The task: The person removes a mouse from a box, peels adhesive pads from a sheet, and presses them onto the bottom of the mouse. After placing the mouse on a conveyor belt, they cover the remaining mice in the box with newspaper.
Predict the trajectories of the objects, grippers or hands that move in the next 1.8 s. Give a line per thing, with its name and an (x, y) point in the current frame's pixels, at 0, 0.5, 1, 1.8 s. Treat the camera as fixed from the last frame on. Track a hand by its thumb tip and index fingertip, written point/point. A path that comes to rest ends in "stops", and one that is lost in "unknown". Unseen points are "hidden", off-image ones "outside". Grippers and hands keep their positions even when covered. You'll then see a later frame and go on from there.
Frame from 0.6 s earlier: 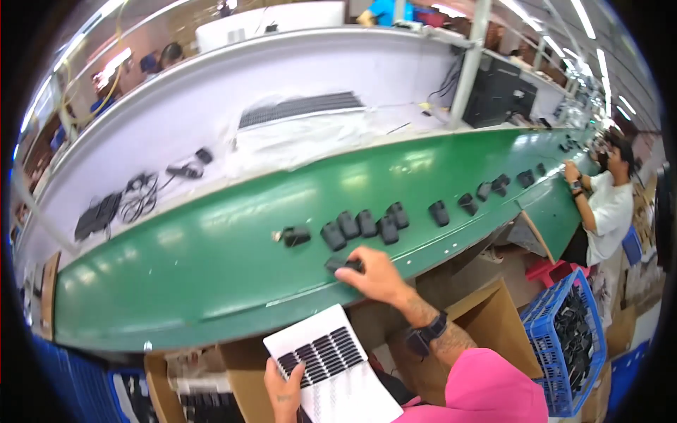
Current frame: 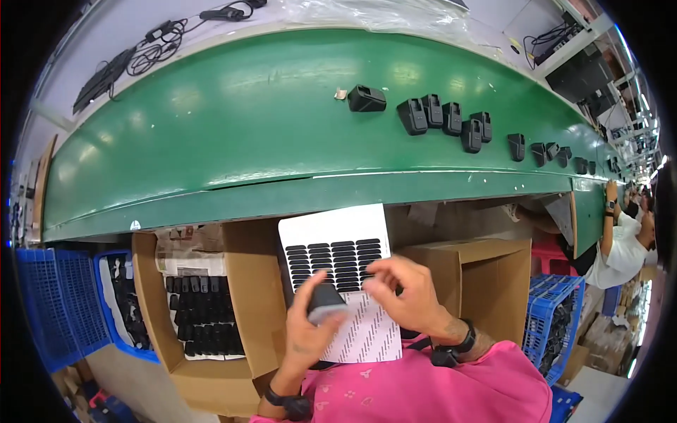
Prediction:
black mouse with grey base: (327, 304) (340, 277) (345, 284) hidden
white sheet of black adhesive pads: (341, 277) (351, 299) (361, 291) (337, 270)
left hand: (346, 314)/(324, 276) (353, 291)/(345, 247) (329, 263)/(350, 260) (361, 228)/(361, 212)
right hand: (370, 287)/(372, 266) (383, 266)/(388, 231) (387, 250)/(394, 240) (389, 210)/(395, 202)

